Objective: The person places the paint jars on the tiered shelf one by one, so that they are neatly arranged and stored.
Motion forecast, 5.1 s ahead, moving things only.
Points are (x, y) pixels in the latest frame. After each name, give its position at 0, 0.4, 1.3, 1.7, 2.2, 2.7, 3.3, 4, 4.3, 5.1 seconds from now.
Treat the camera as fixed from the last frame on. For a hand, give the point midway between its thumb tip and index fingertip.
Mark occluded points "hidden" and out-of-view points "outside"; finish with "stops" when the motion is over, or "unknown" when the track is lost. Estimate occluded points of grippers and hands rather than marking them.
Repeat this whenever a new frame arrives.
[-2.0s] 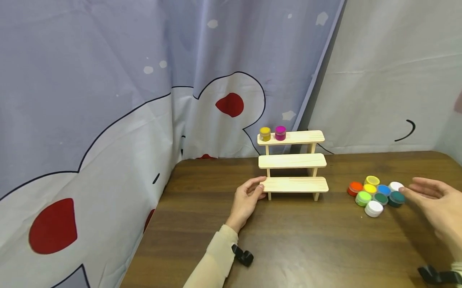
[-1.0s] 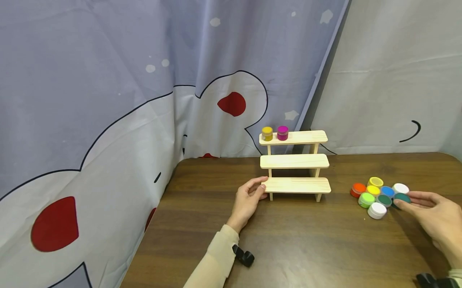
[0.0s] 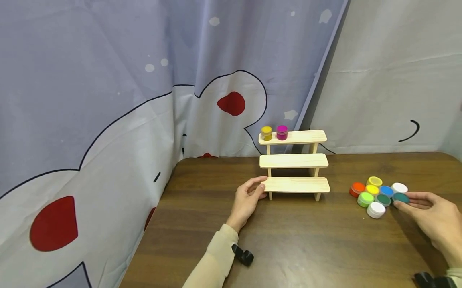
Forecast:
teal paint jar: (400, 200) (400, 201) (407, 195) (408, 192) (410, 173) (400, 155) (381, 138) (350, 126) (338, 124) (317, 126)
right hand: (397, 196) (398, 197) (402, 192) (404, 189) (405, 170) (396, 150) (375, 136) (343, 124) (332, 121) (312, 124)

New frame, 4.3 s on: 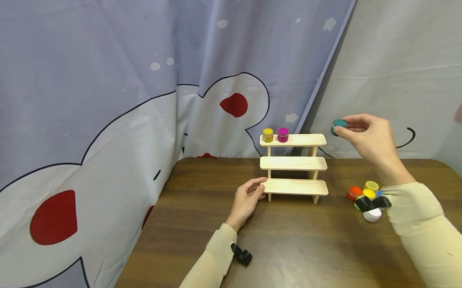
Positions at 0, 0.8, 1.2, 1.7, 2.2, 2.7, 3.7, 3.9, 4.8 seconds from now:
teal paint jar: (339, 128) (318, 129) (311, 130) (305, 133) (301, 134) stops
right hand: (332, 125) (312, 127) (306, 127) (299, 130) (296, 132) (296, 133) (296, 134) (297, 134) (318, 118)

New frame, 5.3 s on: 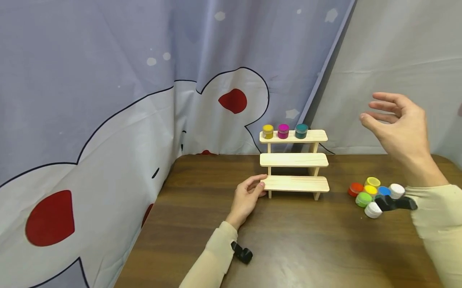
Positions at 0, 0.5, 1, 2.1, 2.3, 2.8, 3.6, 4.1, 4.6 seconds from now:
right hand: (361, 106) (402, 107) (427, 117) (413, 157) (410, 165) (399, 176) (395, 184) (393, 187) (391, 188)

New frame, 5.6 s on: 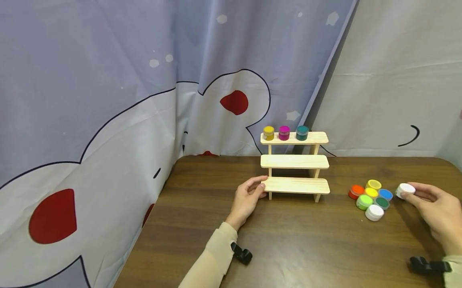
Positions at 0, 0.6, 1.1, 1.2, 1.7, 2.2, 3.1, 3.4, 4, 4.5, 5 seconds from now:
white paint jar: (405, 191) (399, 170) (377, 147) (370, 142) (338, 127) (326, 129) (319, 133) stops
right hand: (398, 188) (392, 168) (369, 146) (362, 140) (332, 126) (321, 128) (314, 133) (315, 133) (315, 133) (321, 130) (345, 122)

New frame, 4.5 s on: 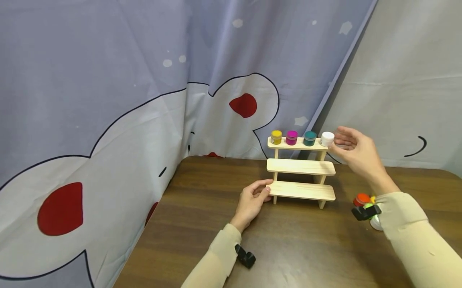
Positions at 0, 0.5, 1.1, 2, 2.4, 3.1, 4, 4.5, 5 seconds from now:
right hand: (328, 136) (354, 129) (400, 144) (397, 189) (391, 195) (387, 203) (384, 204) stops

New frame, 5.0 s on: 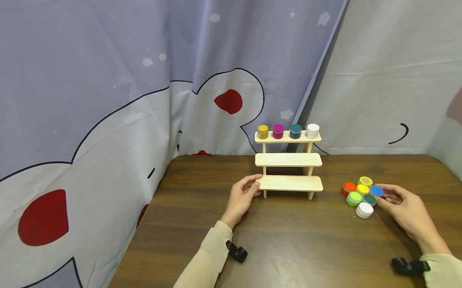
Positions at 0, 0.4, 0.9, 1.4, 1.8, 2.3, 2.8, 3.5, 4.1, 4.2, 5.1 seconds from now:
blue paint jar: (376, 192) (376, 192) (376, 192) (379, 193) (386, 187) (383, 169) (361, 148) (331, 139) (299, 136) (294, 136) (270, 142)
right hand: (368, 191) (368, 190) (368, 190) (371, 190) (377, 185) (377, 169) (357, 149) (328, 138) (296, 136) (292, 135) (267, 141)

